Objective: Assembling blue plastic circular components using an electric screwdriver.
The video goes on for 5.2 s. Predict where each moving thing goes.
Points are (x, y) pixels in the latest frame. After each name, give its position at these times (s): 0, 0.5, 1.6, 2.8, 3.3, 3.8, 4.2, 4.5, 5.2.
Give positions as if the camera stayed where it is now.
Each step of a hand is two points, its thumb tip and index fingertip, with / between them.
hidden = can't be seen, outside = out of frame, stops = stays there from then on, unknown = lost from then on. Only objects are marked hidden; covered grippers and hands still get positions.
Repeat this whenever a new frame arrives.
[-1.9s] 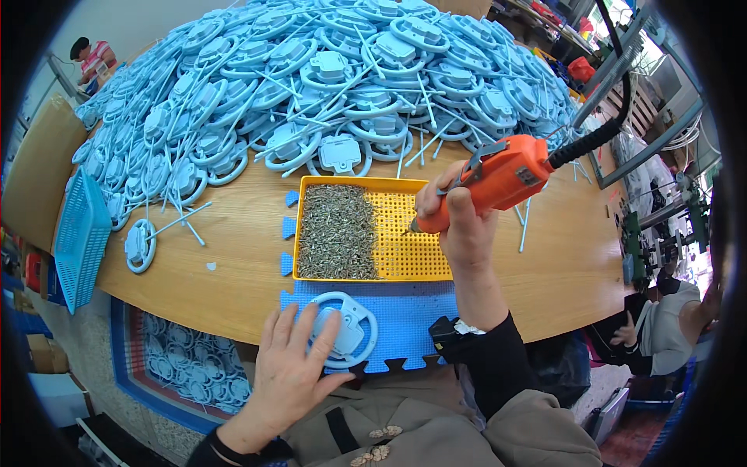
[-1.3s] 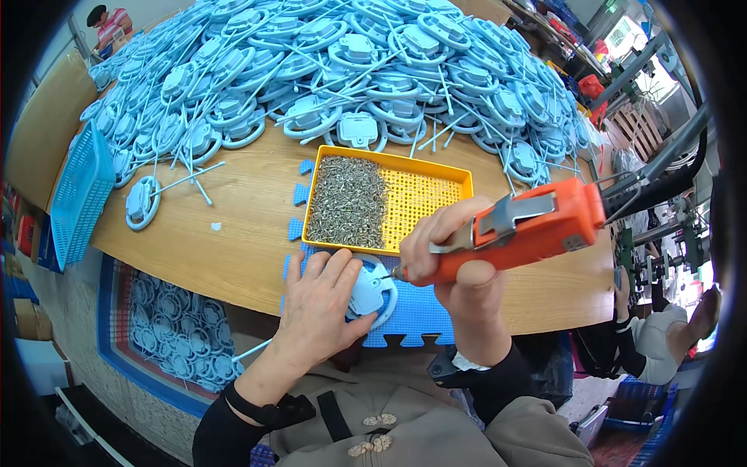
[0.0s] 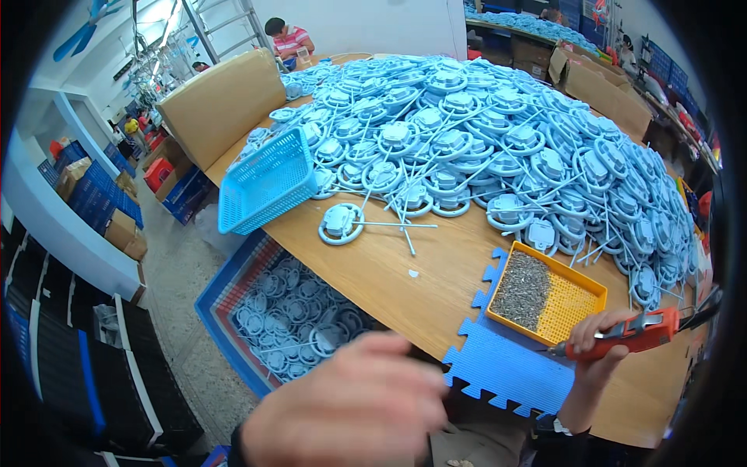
orange electric screwdriver: (624, 335) (638, 344) (648, 344) (633, 326) (638, 314) (631, 298) (631, 296) (628, 292) (605, 331)
blue plastic wheel with rod: (341, 223) (341, 223) (341, 223) (341, 223) (373, 302) (458, 347) (489, 353) (510, 352) (509, 354)
blue plastic wheel with rod: hidden hidden (397, 200) (477, 252) stops
blue plastic wheel with rod: (412, 198) (412, 198) (418, 226) (438, 262) stops
left hand: outside/(428, 444) outside (390, 218)/(386, 207) (428, 255)/(430, 243) (382, 310)/(377, 279) (449, 379)/(438, 333) (475, 380)/(484, 336) (496, 378)/(503, 336) (504, 376)/(503, 336)
right hand: (626, 351)/(606, 323) (636, 365)/(617, 331) (645, 369)/(628, 329) (628, 346)/(610, 314) (628, 326)/(616, 299) (616, 305)/(602, 285) (613, 301)/(601, 288) (613, 294)/(601, 281) (567, 355)/(561, 323)

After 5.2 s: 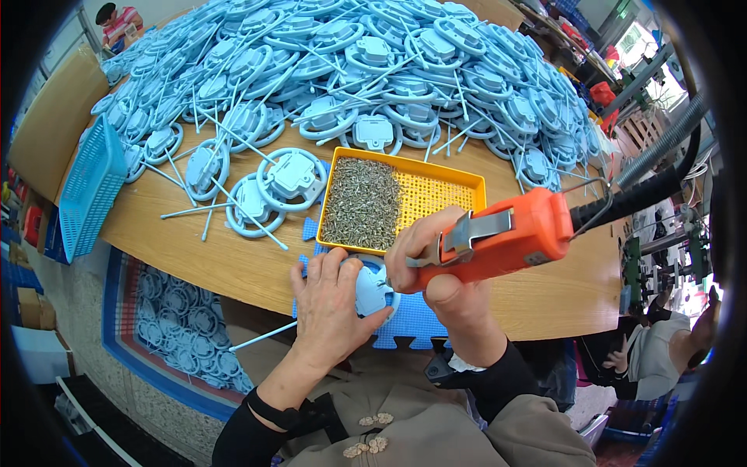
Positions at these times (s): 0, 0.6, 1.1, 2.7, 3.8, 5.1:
orange electric screwdriver: (490, 243) (475, 215) (531, 179) (486, 248) (529, 185) (505, 240)
blue plastic wheel with rod: (292, 177) (292, 177) (292, 177) (369, 292) hidden hidden
blue plastic wheel with rod: (207, 168) (207, 168) (207, 168) (207, 168) (193, 183) (378, 291)
left hand: (383, 311)/(359, 266) (376, 314)/(353, 268) (274, 199)/(290, 134) (385, 314)/(365, 271) (192, 194)/(185, 162) (387, 315)/(371, 267)
right hand: (428, 297)/(414, 241) (427, 258)/(402, 237) (507, 187)/(478, 173) (420, 305)/(416, 259) (503, 197)/(480, 183) (429, 292)/(421, 246)

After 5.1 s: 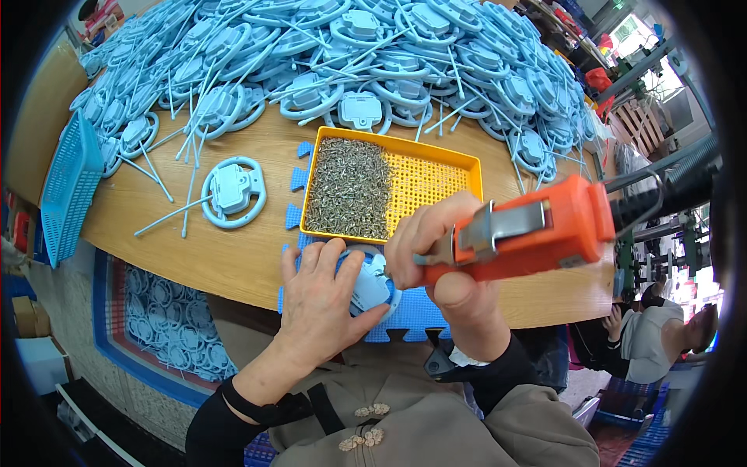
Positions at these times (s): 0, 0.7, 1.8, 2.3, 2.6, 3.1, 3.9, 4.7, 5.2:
orange electric screwdriver: (514, 237) (539, 177) (551, 235) (523, 258) (498, 236) (550, 193) (529, 181) (529, 196) (574, 234)
blue plastic wheel with rod: (368, 284) (232, 314) hidden hidden hidden hidden hidden hidden hidden
blue plastic wheel with rod: (232, 190) (232, 190) (373, 283) (378, 283) (351, 292) hidden hidden hidden hidden
stacked blue plastic baskets: (71, 187) (71, 187) (71, 187) (71, 187) (71, 187) (71, 187) (54, 243) (82, 188) (87, 195)
left hand: (379, 308)/(360, 259) (225, 337)/(206, 288) (378, 307)/(359, 263) (385, 306)/(366, 262) (365, 318)/(343, 270) (169, 159)/(137, 130) (88, 194)/(65, 194) (134, 154)/(128, 160) (217, 119)/(199, 74)
right hand: (430, 300)/(417, 241) (519, 200)/(476, 169) (527, 294)/(468, 219) (455, 317)/(437, 251) (486, 287)/(442, 259) (560, 229)/(505, 191) (555, 223)/(493, 170) (543, 226)/(499, 184) (557, 266)/(520, 218)

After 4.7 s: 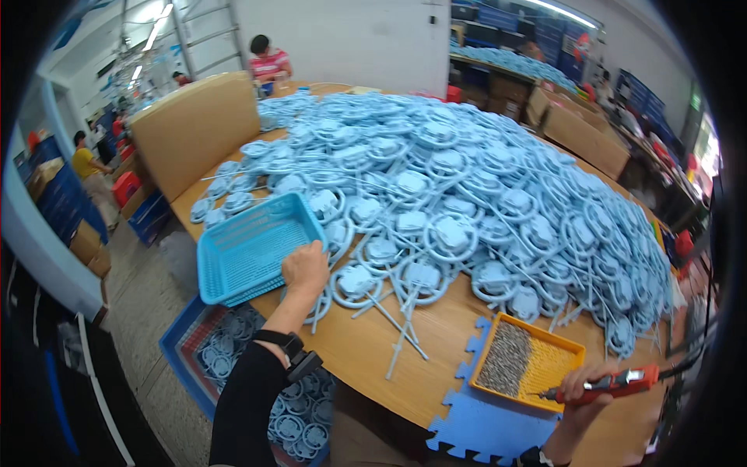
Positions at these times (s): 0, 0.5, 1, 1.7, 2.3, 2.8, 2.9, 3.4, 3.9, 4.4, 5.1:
orange electric screwdriver: (607, 385) (622, 403) (638, 407) (621, 362) (618, 355) (611, 406) (605, 410) (582, 401) (611, 419) (607, 427) (601, 430)
blue plastic wheel with rod: (449, 236) (449, 236) (466, 276) (509, 424) (509, 422) (507, 424) (507, 425) (498, 426) (352, 409) hidden hidden
blue plastic wheel with rod: hidden hidden hidden hidden hidden hidden hidden hidden hidden (349, 242) (365, 309)
left hand: (325, 252)/(317, 253) (427, 274)/(428, 235) (444, 296)/(458, 251) (483, 456)/(495, 411) (481, 443)/(490, 407) (494, 437)/(499, 406) (495, 437)/(499, 406) (493, 435)/(498, 401) (374, 385)/(356, 343) (409, 259)/(376, 233) (384, 332)/(371, 305)
right hand: (608, 400)/(595, 376) (609, 420)/(599, 394) (624, 422)/(619, 394) (608, 365)/(598, 350) (607, 355)/(598, 345) (609, 423)/(590, 395) (590, 430)/(573, 400) (546, 424)/(548, 405) (609, 434)/(594, 408) (576, 408)/(556, 384) (544, 399)/(515, 370)

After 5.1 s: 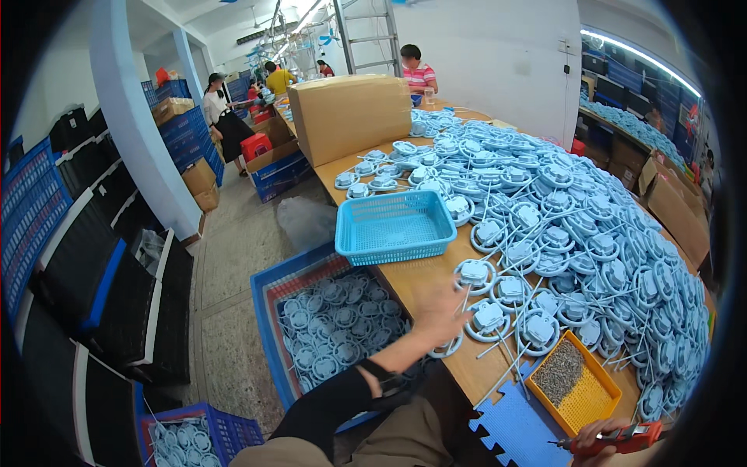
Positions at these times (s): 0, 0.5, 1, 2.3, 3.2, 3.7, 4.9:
orange electric screwdriver: (619, 439) (626, 444) (641, 398) (622, 419) (619, 418) (642, 395) (618, 405)
blue plastic wheel with rod: (444, 340) (466, 358) (470, 371) (525, 428) (515, 432) hidden hidden
blue plastic wheel with rod: (488, 319) (488, 319) (488, 319) (488, 319) (488, 319) (484, 316) (518, 427)
left hand: (474, 316)/(471, 291) (468, 354)/(468, 328) (462, 384)/(483, 357) (523, 446)/(538, 410) (510, 446)/(523, 411) (476, 316)/(475, 290) (505, 437)/(531, 411)
right hand: (585, 385)/(570, 358) (599, 354)/(582, 325) (630, 399)/(624, 382) (604, 433)/(597, 407) (610, 435)/(603, 409) (632, 394)/(628, 382) (607, 419)/(593, 393)

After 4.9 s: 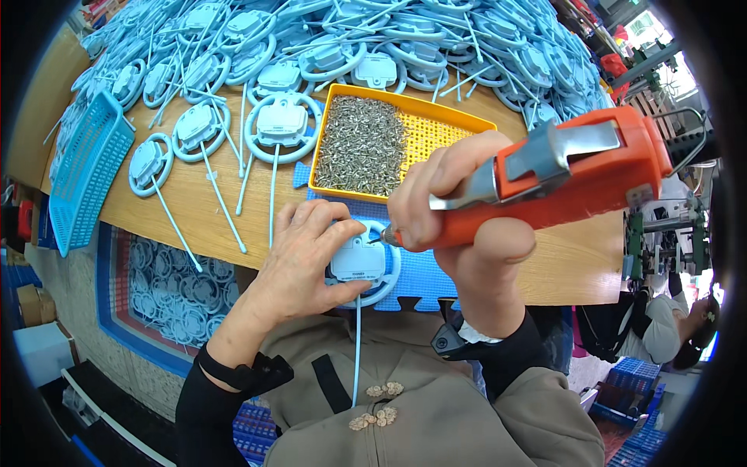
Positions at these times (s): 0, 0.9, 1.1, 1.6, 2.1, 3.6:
orange electric screwdriver: (537, 181) (505, 198) (491, 168) (557, 122) (544, 113) (526, 188)
blue plastic wheel with rod: (282, 125) (282, 125) (282, 125) (282, 125) (267, 135) (373, 262)
left hand: (360, 282)/(361, 229) (360, 282)/(363, 231) (351, 283)/(354, 233) (243, 203)/(235, 154) (266, 153)/(244, 122) (367, 295)/(362, 237)
right hand: (536, 249)/(437, 167) (378, 269)/(387, 199) (415, 228)/(404, 187) (539, 119)/(508, 106) (523, 106)/(496, 101) (483, 259)/(441, 185)

